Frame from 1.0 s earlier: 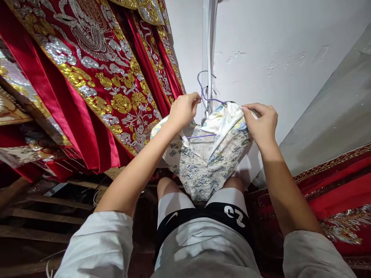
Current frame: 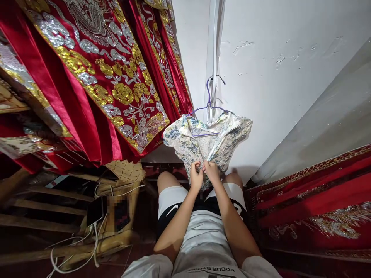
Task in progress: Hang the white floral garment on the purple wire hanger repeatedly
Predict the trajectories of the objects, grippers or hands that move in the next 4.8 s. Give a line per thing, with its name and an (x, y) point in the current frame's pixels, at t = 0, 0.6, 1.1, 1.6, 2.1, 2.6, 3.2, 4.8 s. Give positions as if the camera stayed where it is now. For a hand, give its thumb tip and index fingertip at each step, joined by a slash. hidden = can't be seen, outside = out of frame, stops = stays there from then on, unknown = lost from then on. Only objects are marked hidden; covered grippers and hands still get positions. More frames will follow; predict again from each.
white floral garment: (206, 147) (207, 153) (206, 157) (207, 156) (210, 152) (223, 164) (213, 173) (221, 158)
left hand: (201, 170)/(200, 164) (206, 171)/(206, 175) (200, 134)/(202, 128) (209, 130)/(208, 133) (173, 146)/(176, 147) (219, 165)/(219, 166) (202, 188)/(198, 184) (179, 117)/(176, 116)
right hand: (203, 159)/(203, 169) (209, 140)/(212, 148) (209, 126)/(208, 138) (211, 140)/(211, 149) (209, 159)/(213, 167) (219, 150)/(210, 159) (219, 157)/(219, 155) (250, 139)/(251, 143)

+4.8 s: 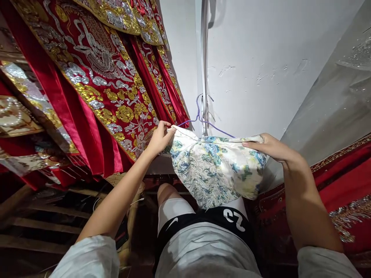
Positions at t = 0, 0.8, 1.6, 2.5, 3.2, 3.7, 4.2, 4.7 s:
white floral garment: (216, 166) (216, 157) (169, 207) (202, 165) (200, 166) (198, 159) (204, 159) (206, 156)
purple wire hanger: (200, 130) (195, 125) (180, 159) (204, 129) stops
left hand: (175, 130)/(173, 128) (174, 127)/(177, 128) (202, 143)/(187, 159) (167, 139)/(164, 136) (172, 148)/(167, 143) (193, 172)/(190, 169) (201, 178)/(197, 173) (213, 180)/(213, 183)

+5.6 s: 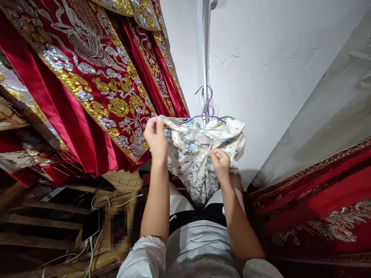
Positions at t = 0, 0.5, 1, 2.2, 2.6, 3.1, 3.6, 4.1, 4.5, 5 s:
white floral garment: (200, 158) (207, 154) (207, 168) (204, 163) (207, 164) (216, 160) (232, 174) (171, 191) (201, 154) (207, 159)
purple wire hanger: (205, 127) (205, 127) (205, 127) (205, 127) (213, 127) (205, 125) (214, 133) (178, 152) (197, 115) (204, 127)
left hand: (161, 118)/(165, 122) (163, 140)/(164, 141) (178, 155)/(179, 157) (171, 152)/(169, 154) (183, 132)/(189, 126) (178, 124)/(178, 124) (210, 121)/(207, 123) (184, 134)/(180, 144) (192, 94)/(188, 99) (197, 124)/(202, 116)
right hand: (209, 149)/(212, 157) (227, 156)/(229, 163) (205, 168)/(210, 176) (227, 143)/(229, 146) (235, 149)/(234, 136) (227, 128)/(225, 134) (235, 141)/(232, 151) (207, 140)/(209, 144) (227, 106)/(240, 114) (238, 130)/(238, 129)

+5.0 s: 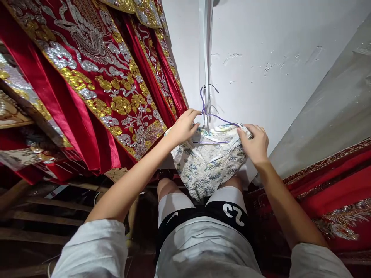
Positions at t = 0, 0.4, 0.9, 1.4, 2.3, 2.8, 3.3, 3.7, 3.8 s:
white floral garment: (208, 158) (204, 156) (206, 152) (206, 151) (204, 160) (203, 157) (214, 179) (215, 176) (209, 172)
left hand: (198, 123)/(203, 116) (195, 147)/(188, 145) (200, 165)/(200, 166) (208, 172)/(208, 175) (205, 129)/(206, 129) (161, 149)/(162, 155) (221, 171)/(223, 168) (203, 174)/(198, 179) (194, 172)/(189, 177)
right hand: (239, 130)/(239, 129) (209, 144)/(205, 138) (206, 164)/(206, 173) (207, 169)/(210, 175) (207, 134)/(206, 140) (206, 166)/(206, 173) (213, 152)/(209, 164) (216, 152)/(211, 149) (218, 143)/(211, 137)

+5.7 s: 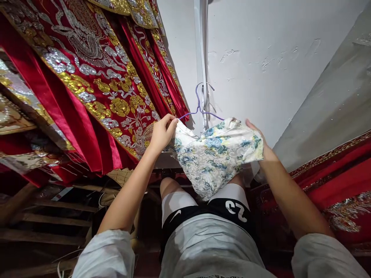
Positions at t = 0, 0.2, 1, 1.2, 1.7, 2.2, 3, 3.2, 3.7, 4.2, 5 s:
white floral garment: (216, 154) (215, 153) (201, 207) (186, 213) (208, 156) (198, 156) (201, 153) (205, 152) (207, 152) (208, 152) (209, 147)
purple wire hanger: (200, 122) (198, 121) (188, 165) (195, 167) (232, 120) (204, 125) (207, 124) stops
left hand: (177, 120)/(178, 125) (186, 117)/(182, 123) (196, 161)/(188, 158) (206, 163)/(198, 159) (164, 116)/(179, 120) unknown

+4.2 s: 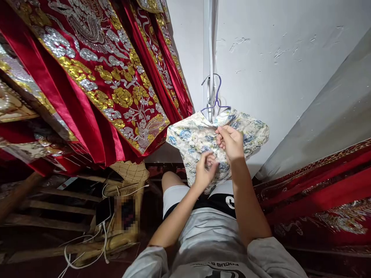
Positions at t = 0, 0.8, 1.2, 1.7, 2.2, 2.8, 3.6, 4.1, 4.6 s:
white floral garment: (212, 147) (213, 142) (215, 149) (209, 174) (216, 172) (209, 160) (207, 162) (220, 151) (221, 151)
purple wire hanger: (216, 114) (216, 114) (216, 114) (216, 114) (216, 114) (216, 114) (222, 123) (215, 114) (214, 113)
left hand: (217, 161)/(214, 153) (164, 109)/(167, 117) (178, 145)/(177, 150) (218, 157)/(218, 159) (204, 171)/(194, 176) (178, 158)/(176, 159) (181, 127)/(184, 118) (184, 120)/(187, 116) (181, 114)/(171, 127)
right hand: (217, 123)/(217, 133) (218, 146)/(220, 153) (220, 151)/(223, 157) (215, 145)/(204, 155) (223, 151)/(223, 149) (235, 134)/(228, 132) (234, 146)/(227, 144) (258, 122)/(258, 129) unknown

